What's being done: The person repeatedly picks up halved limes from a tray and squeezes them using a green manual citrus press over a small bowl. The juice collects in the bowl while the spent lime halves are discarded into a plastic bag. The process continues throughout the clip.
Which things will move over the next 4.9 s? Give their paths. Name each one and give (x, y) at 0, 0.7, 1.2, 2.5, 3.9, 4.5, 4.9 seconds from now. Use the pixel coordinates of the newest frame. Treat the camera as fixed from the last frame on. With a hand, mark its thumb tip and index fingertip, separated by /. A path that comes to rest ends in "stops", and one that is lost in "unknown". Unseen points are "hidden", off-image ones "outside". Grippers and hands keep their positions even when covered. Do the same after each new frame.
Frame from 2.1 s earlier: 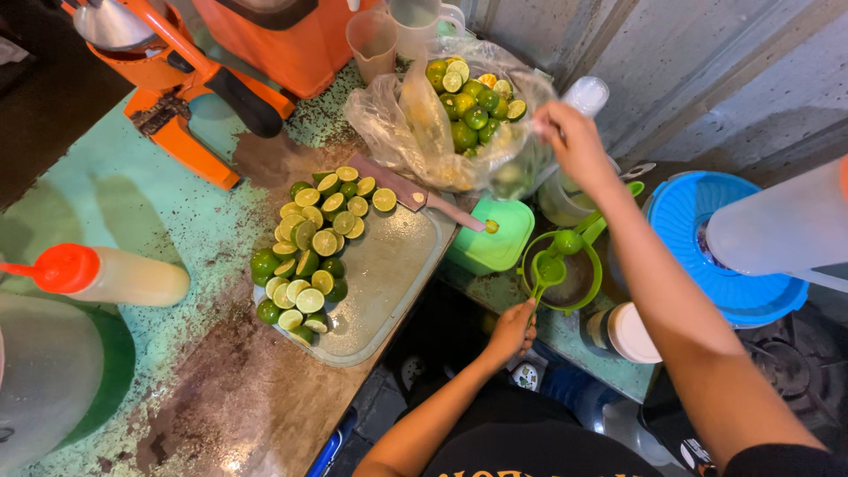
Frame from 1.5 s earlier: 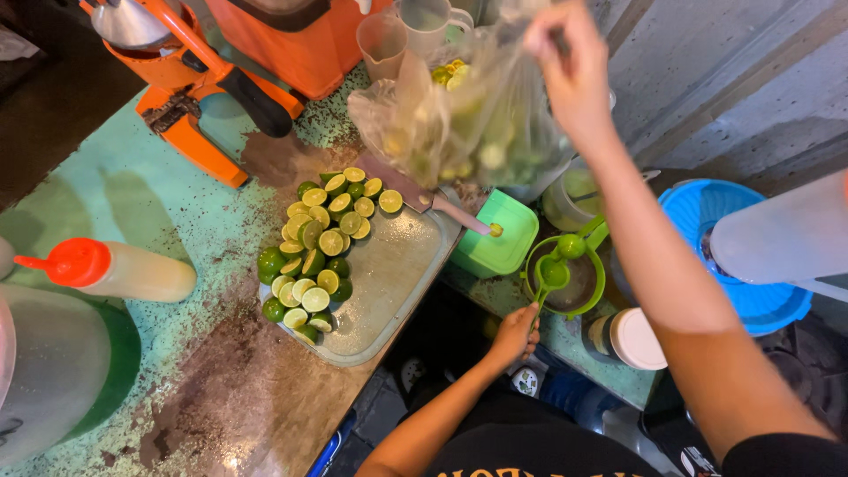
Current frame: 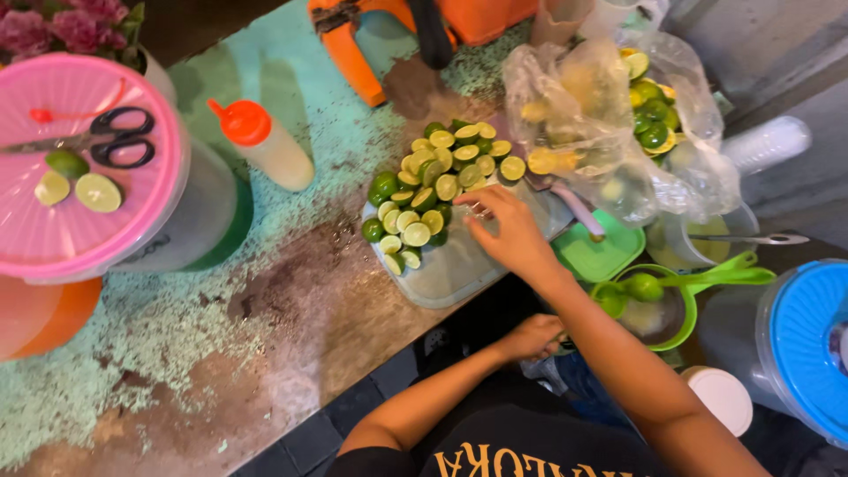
green manual citrus press: (612, 298) (580, 289) (698, 325) (698, 330) (678, 332) (679, 331) (689, 328)
lime half: hidden (560, 242) (710, 322) hidden hidden hidden hidden
left hand: (570, 321)/(561, 338) (548, 311)/(544, 331) (655, 340)/(642, 359) (646, 344)/(629, 362) (654, 395)/(651, 392) (649, 389)/(652, 391) (641, 342)/(639, 374)
right hand: (467, 221)/(459, 200) (564, 264)/(571, 232) (697, 326)/(714, 313) (692, 337)/(660, 338) (648, 356)/(644, 352) (646, 356)/(644, 356) (665, 344)/(653, 358)

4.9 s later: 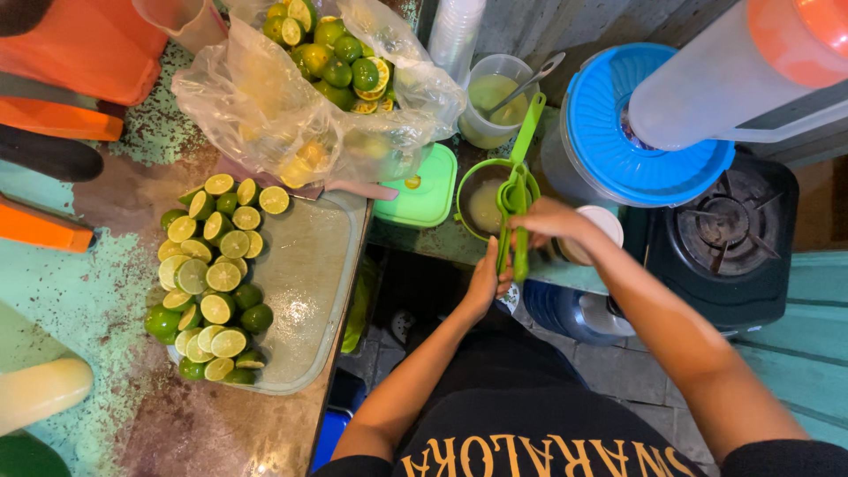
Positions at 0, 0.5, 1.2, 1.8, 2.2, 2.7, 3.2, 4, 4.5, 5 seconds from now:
green manual citrus press: (514, 197) (505, 196) (504, 197) (467, 207) (419, 236) (484, 212) (530, 206) (511, 207) (513, 200) (528, 201)
lime half: (235, 244) (235, 244) (235, 244) (235, 244) (243, 240) (437, 227) (531, 210) (507, 208) (510, 202) hidden
left hand: (490, 240)/(507, 264) (493, 244)/(502, 266) (492, 238)/(498, 264) (451, 261)/(456, 286) (407, 294)/(417, 319) (454, 272)/(457, 298) (504, 249)/(503, 275) (492, 246)/(494, 273) (495, 243)/(497, 268) (513, 242)/(504, 254)
right hand: (509, 223)/(512, 237) (504, 222)/(498, 203) (509, 136)/(500, 138) (260, 251)/(238, 233) (225, 266)/(202, 250) (443, 217)/(425, 228) (528, 214)/(538, 201) (587, 152)/(584, 143) (559, 178)/(547, 196) (536, 223)/(505, 229)

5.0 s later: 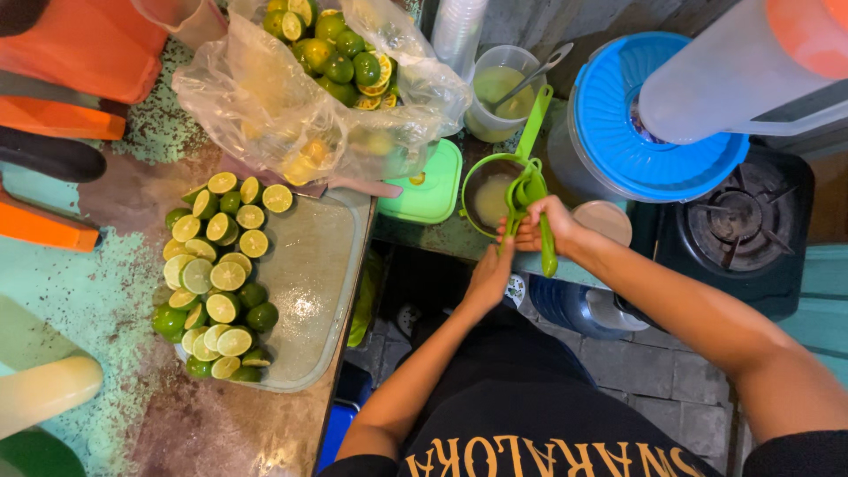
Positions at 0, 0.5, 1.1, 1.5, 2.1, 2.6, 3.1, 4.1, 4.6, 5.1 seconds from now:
green manual citrus press: (525, 193) (519, 196) (514, 198) (516, 194) (518, 198) (504, 202) (510, 198) (503, 200) (428, 234) (442, 247)
lime half: hidden hidden hidden hidden hidden hidden (510, 178) (410, 73) hidden hidden
lime half: (277, 199) (277, 199) (277, 199) (277, 199) (277, 199) (277, 199) (277, 199) (277, 199) (266, 201) (363, 203)
left hand: (510, 235)/(501, 248) (540, 259)/(519, 276) (525, 264)/(519, 262) (533, 266)/(522, 269) (530, 272)/(515, 271) (514, 244)/(515, 261) (498, 241)/(503, 265) (489, 245)/(493, 260) (415, 295)/(423, 308) (428, 293)/(432, 305)
right hand: (533, 216)/(503, 222) (522, 224)/(512, 223) (511, 229)/(509, 228) (512, 224)/(503, 226) (501, 219)/(505, 227) (510, 229)/(509, 242) (535, 172)/(522, 166) (408, 74)/(403, 53) (256, 239)/(237, 214) (354, 231)/(338, 208)

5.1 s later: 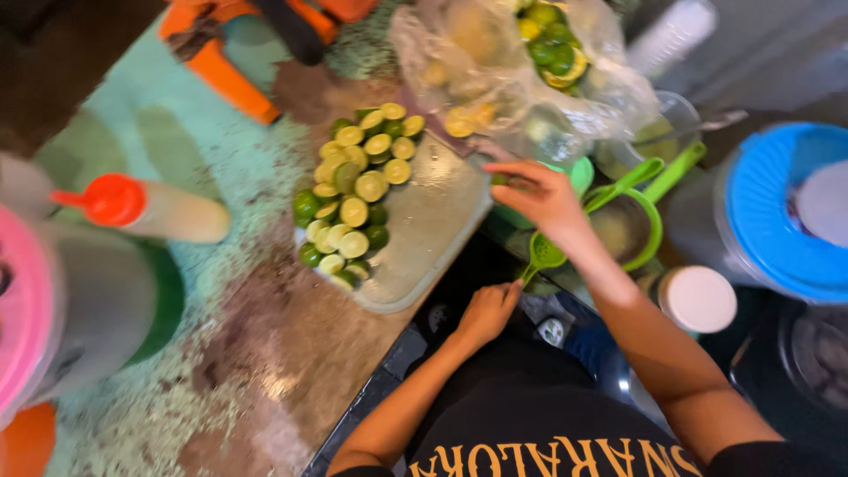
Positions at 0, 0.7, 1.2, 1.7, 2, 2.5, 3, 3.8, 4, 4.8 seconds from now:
green manual citrus press: (549, 248) (645, 239) (634, 232) (631, 229) (633, 231) (645, 235) (629, 241) (629, 241) (633, 241) (626, 232)
lime half: (500, 179) (651, 250) (630, 238) (624, 231) (622, 232) hidden hidden hidden hidden hidden
left hand: (519, 283)/(514, 297) (608, 271)/(592, 292) (601, 267)/(588, 288) (601, 259)/(587, 282) (599, 262)/(589, 276) (645, 282)/(642, 284) (632, 308)/(612, 310) (622, 311)/(600, 311) (622, 314)/(605, 308) (615, 306)/(613, 305)
right hand: (501, 194)/(493, 170) (640, 249)/(650, 231) (631, 242)/(632, 229) (745, 199)/(702, 202) (681, 227)/(637, 247) (638, 262)/(607, 252) (609, 276)/(601, 268) (609, 272)/(603, 270) (600, 258)/(600, 263) (604, 253)/(604, 265)

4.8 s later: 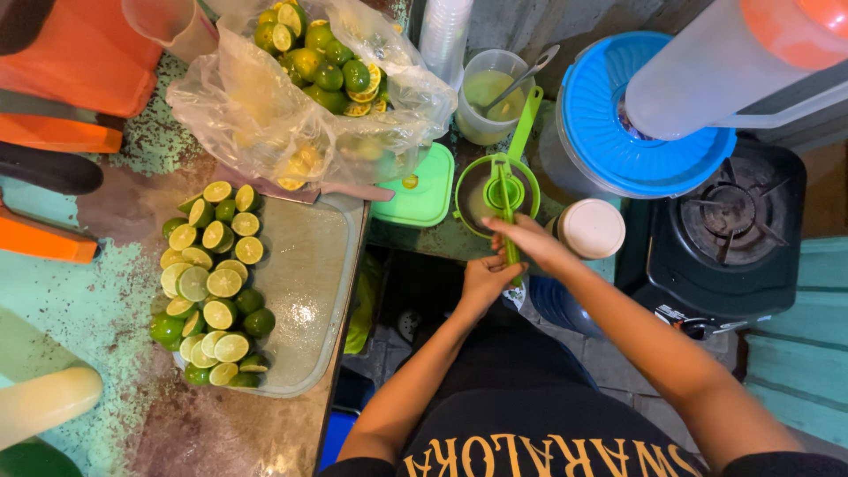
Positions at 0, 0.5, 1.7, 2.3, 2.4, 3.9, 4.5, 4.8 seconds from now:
green manual citrus press: (504, 193) (501, 196) (515, 190) (508, 188) (509, 189) (438, 247) (524, 205) (522, 205)
lime half: (248, 249) (248, 249) (248, 249) (248, 249) (248, 249) (285, 259) (534, 202) (525, 206)
left hand: (523, 266)/(523, 265) (524, 265)/(520, 266) (537, 262)/(513, 242) (498, 237)/(505, 249) (497, 239)/(504, 252) (427, 296)/(438, 307) (502, 242)/(508, 258) (503, 242)/(508, 258)
right hand: (493, 223)/(501, 231) (512, 181)/(510, 174) (526, 213)/(536, 202) (510, 215)/(505, 194) (508, 214)/(505, 197) (297, 276)/(273, 248) (532, 217)/(535, 196) (521, 218)/(523, 195)

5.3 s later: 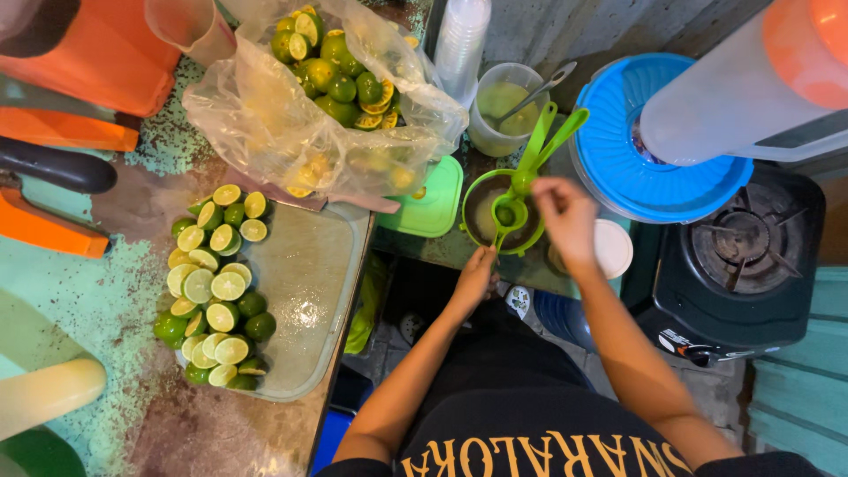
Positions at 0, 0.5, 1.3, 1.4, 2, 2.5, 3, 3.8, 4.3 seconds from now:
green manual citrus press: (510, 212) (508, 209) (533, 209) (530, 210) (521, 215) (519, 213) (517, 207) (518, 208) (506, 210)
lime half: (506, 215) (504, 211) hidden hidden hidden hidden hidden (519, 203) (454, 105)
left hand: (493, 248)/(496, 263) (489, 249)/(494, 262) (542, 274)/(529, 267) (547, 280)/(522, 285) (535, 285)/(520, 283) (531, 283)/(520, 281) (502, 261)/(509, 271) (500, 256)/(514, 262) (490, 260)/(504, 264)
right hand: (538, 191)/(536, 182) (574, 173)/(554, 174) (544, 234)/(512, 228) (536, 238)/(511, 230) (519, 251)/(510, 244) (518, 248)/(514, 250) (547, 179)/(528, 209) (522, 205)/(522, 201) (461, 112)/(456, 128)

